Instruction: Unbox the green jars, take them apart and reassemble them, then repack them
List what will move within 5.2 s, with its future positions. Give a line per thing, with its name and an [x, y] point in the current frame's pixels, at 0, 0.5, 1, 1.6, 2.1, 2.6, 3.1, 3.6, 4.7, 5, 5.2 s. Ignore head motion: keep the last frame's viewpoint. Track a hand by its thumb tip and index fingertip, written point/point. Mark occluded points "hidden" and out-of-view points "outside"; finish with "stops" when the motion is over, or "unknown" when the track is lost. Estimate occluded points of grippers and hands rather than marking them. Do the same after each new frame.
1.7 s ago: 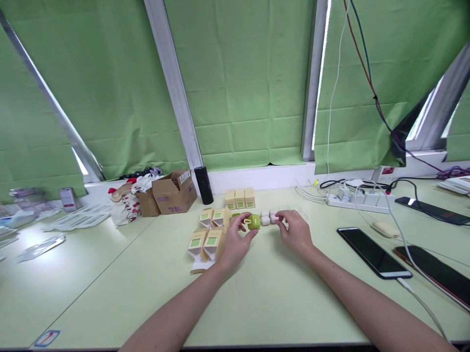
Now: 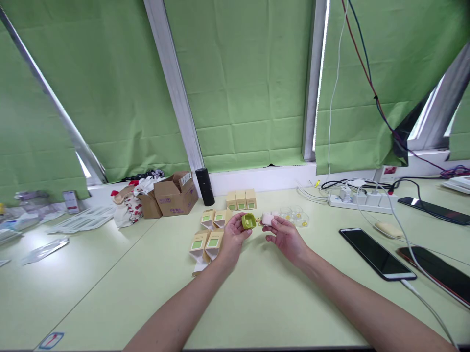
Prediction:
green jar lid: [249, 222] [249, 223] [250, 223] [251, 224] [255, 228] [257, 229] [258, 229] [260, 230] [258, 225] stops
white inner cup: [267, 220] [267, 222] [269, 224] [265, 223] [264, 227] [265, 229] [265, 229] [265, 230] [263, 228] [258, 225] [261, 229]
left hand: [254, 231]/[245, 215] [255, 232]/[247, 216] [256, 234]/[248, 217] [255, 234]/[248, 217] [260, 238]/[255, 221] [261, 239]/[257, 222] [261, 240]/[258, 224] [263, 239]/[258, 226] [261, 234]/[259, 217] [256, 225]/[254, 213] [259, 227]/[260, 217]
right hand: [271, 220]/[268, 220] [268, 228]/[270, 220] [267, 228]/[268, 222] [266, 226]/[265, 220] [263, 227]/[264, 225] [263, 227]/[263, 227] [264, 227]/[263, 230] [265, 225]/[261, 222] [263, 227]/[265, 229] [261, 234]/[262, 220] [262, 235]/[257, 223]

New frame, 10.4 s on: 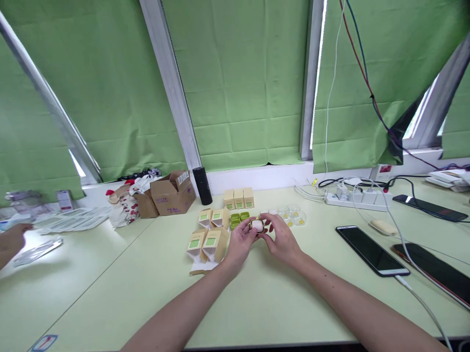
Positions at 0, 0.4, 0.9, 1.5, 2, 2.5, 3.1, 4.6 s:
green jar lid: [258, 225] [257, 225] [256, 225] [256, 223] [259, 223] [258, 225] [256, 222] [246, 215]
white inner cup: [257, 226] [258, 225] [256, 227] [262, 221] hidden hidden hidden [250, 219]
clear jar body: [288, 221] [288, 221] [288, 221] [288, 221] [288, 221] [288, 221] [288, 221] [264, 230]
left hand: [259, 228]/[257, 218] [259, 230]/[258, 218] [260, 229]/[256, 220] [254, 225]/[249, 216] [252, 232]/[258, 217] [260, 234]/[258, 218] [259, 224]/[258, 225] [245, 216]/[249, 220]
right hand: [263, 232]/[260, 218] [264, 231]/[260, 219] [262, 233]/[258, 221] [263, 228]/[263, 216] [265, 219]/[261, 219] [267, 218]/[264, 229] [260, 227]/[262, 233] [266, 238]/[265, 227]

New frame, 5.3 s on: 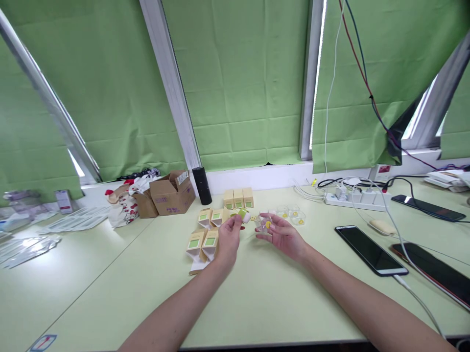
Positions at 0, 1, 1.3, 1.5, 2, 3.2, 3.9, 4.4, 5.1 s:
green jar lid: [242, 214] [249, 219] [249, 220] [251, 221] [253, 222] [254, 225] [257, 224] [257, 224] [262, 218]
white inner cup: [246, 218] [251, 224] [252, 226] hidden hidden hidden hidden hidden [263, 224]
clear jar body: [264, 225] [256, 231] [256, 231] [256, 231] [256, 232] [256, 233] [257, 231] [258, 231] [263, 226]
left hand: [241, 215]/[245, 219] [248, 220]/[249, 217] [250, 221]/[249, 218] [251, 222]/[250, 217] [254, 224]/[255, 220] [256, 228]/[255, 219] [258, 231]/[253, 218] [258, 229]/[254, 220] [255, 228]/[253, 219]
right hand: [269, 227]/[264, 217] [259, 239]/[260, 226] [260, 238]/[261, 225] [260, 237]/[261, 225] [260, 237]/[261, 224] [257, 238]/[259, 221] [259, 232]/[262, 218] [260, 230]/[261, 221] [271, 222]/[266, 212]

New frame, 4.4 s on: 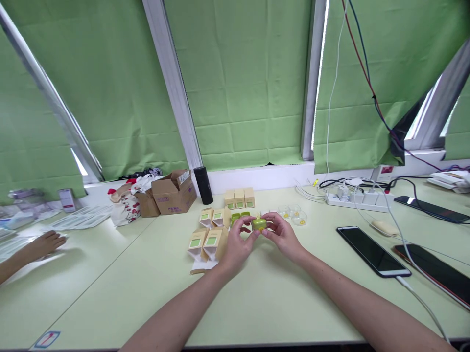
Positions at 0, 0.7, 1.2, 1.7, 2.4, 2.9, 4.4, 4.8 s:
green jar lid: [258, 224] [264, 218] [264, 218] [259, 222] [256, 222] [259, 232] stops
clear jar body: [259, 231] [265, 226] [264, 225] [262, 226] [262, 223] [259, 240] stops
small tan carton with green label: [212, 242] [212, 242] [212, 242] [212, 242] [212, 242] [212, 242] [221, 244] [223, 243]
left hand: [259, 229]/[255, 220] [257, 228]/[255, 219] [256, 228]/[254, 219] [260, 229]/[252, 215] [259, 230]/[253, 215] [257, 241]/[260, 227] [223, 231]/[216, 230] [226, 245]/[215, 237]
right hand: [262, 230]/[263, 221] [272, 222]/[267, 212] [271, 222]/[268, 212] [264, 229]/[270, 211] [275, 217]/[276, 211] [276, 219]/[277, 212] [273, 219]/[273, 216] [272, 220]/[272, 216]

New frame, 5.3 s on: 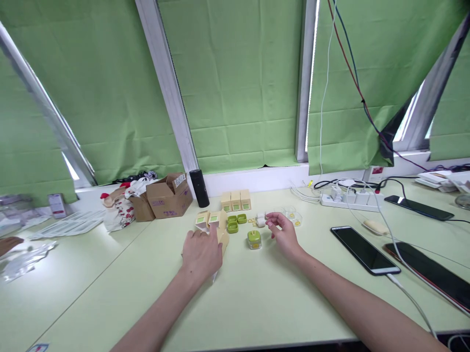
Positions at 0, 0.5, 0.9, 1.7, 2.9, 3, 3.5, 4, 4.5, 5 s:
small tan carton with green label: [219, 241] [242, 212] [261, 216] [252, 227] [241, 212] [242, 213] [247, 221] [249, 222] stops
left hand: [218, 243]/[213, 232] [242, 216]/[238, 212] [255, 231]/[257, 213] [238, 229]/[246, 221] [245, 227]/[238, 212] [243, 225]/[237, 211] [243, 222]/[233, 209] [246, 224]/[240, 216] [246, 229]/[242, 213] [252, 232]/[247, 215]
right hand: [267, 222]/[267, 218] [260, 224]/[258, 217] [260, 222]/[260, 220] [266, 229]/[263, 210] [266, 227]/[263, 215] [265, 227]/[262, 215] [264, 231]/[261, 215] [266, 230]/[254, 221] [265, 227]/[257, 218] [262, 229]/[255, 217]

